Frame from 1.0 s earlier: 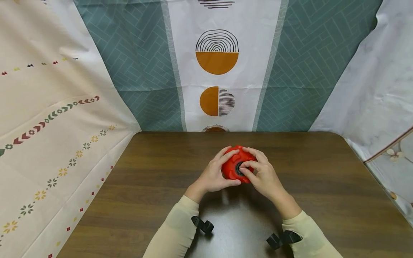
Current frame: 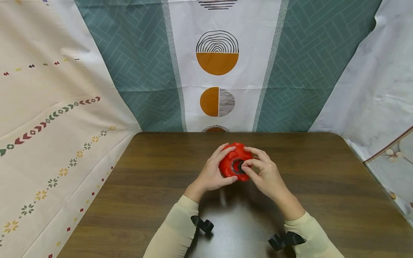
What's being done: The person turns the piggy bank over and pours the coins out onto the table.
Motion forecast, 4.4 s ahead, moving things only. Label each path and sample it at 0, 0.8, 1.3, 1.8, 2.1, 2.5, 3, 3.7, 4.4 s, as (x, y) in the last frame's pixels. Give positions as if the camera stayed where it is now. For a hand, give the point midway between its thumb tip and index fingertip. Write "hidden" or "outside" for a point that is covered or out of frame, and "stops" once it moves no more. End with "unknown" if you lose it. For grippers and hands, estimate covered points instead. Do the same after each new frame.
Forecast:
round black stopper: (243, 167) (259, 168) (286, 171) (304, 175) (306, 177) (302, 179) (298, 179) stops
right hand: (241, 169) (258, 169) (286, 172) (304, 177) (305, 179) (301, 180) (297, 180) (295, 179) (249, 160)

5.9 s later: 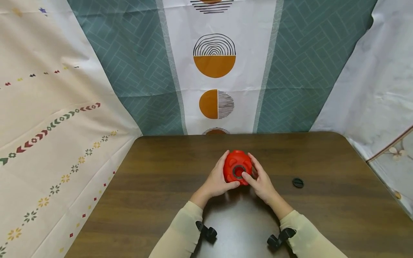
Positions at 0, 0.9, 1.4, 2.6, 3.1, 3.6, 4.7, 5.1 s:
red piggy bank: (237, 167) (237, 167) (237, 166) (236, 163) (235, 162) (236, 162) (237, 165) (239, 159)
left hand: (233, 167) (231, 161) (232, 161) (229, 156) (228, 156) (230, 157) stops

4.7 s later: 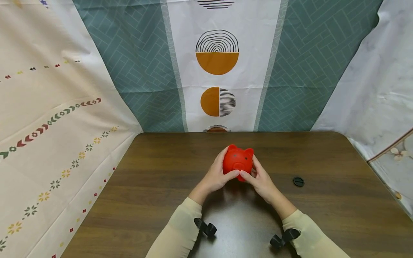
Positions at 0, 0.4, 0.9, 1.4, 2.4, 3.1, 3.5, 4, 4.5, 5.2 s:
red piggy bank: (238, 163) (240, 157) (239, 157) (238, 160) (243, 154) (239, 159) (237, 158) (240, 149) (238, 157) (238, 159)

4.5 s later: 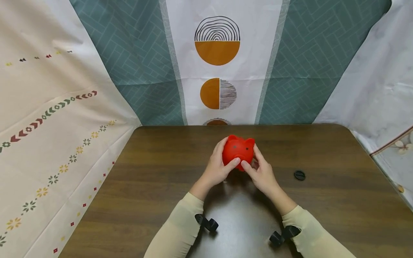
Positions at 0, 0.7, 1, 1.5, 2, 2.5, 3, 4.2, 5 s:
red piggy bank: (238, 152) (238, 153) (243, 146) (241, 151) (240, 153) (239, 155) (245, 146) (239, 153) (242, 149)

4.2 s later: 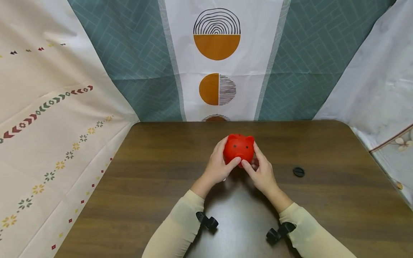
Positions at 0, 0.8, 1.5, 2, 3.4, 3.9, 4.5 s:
red piggy bank: (239, 150) (241, 147) (243, 143) (239, 149) (238, 150) (242, 149) (243, 146)

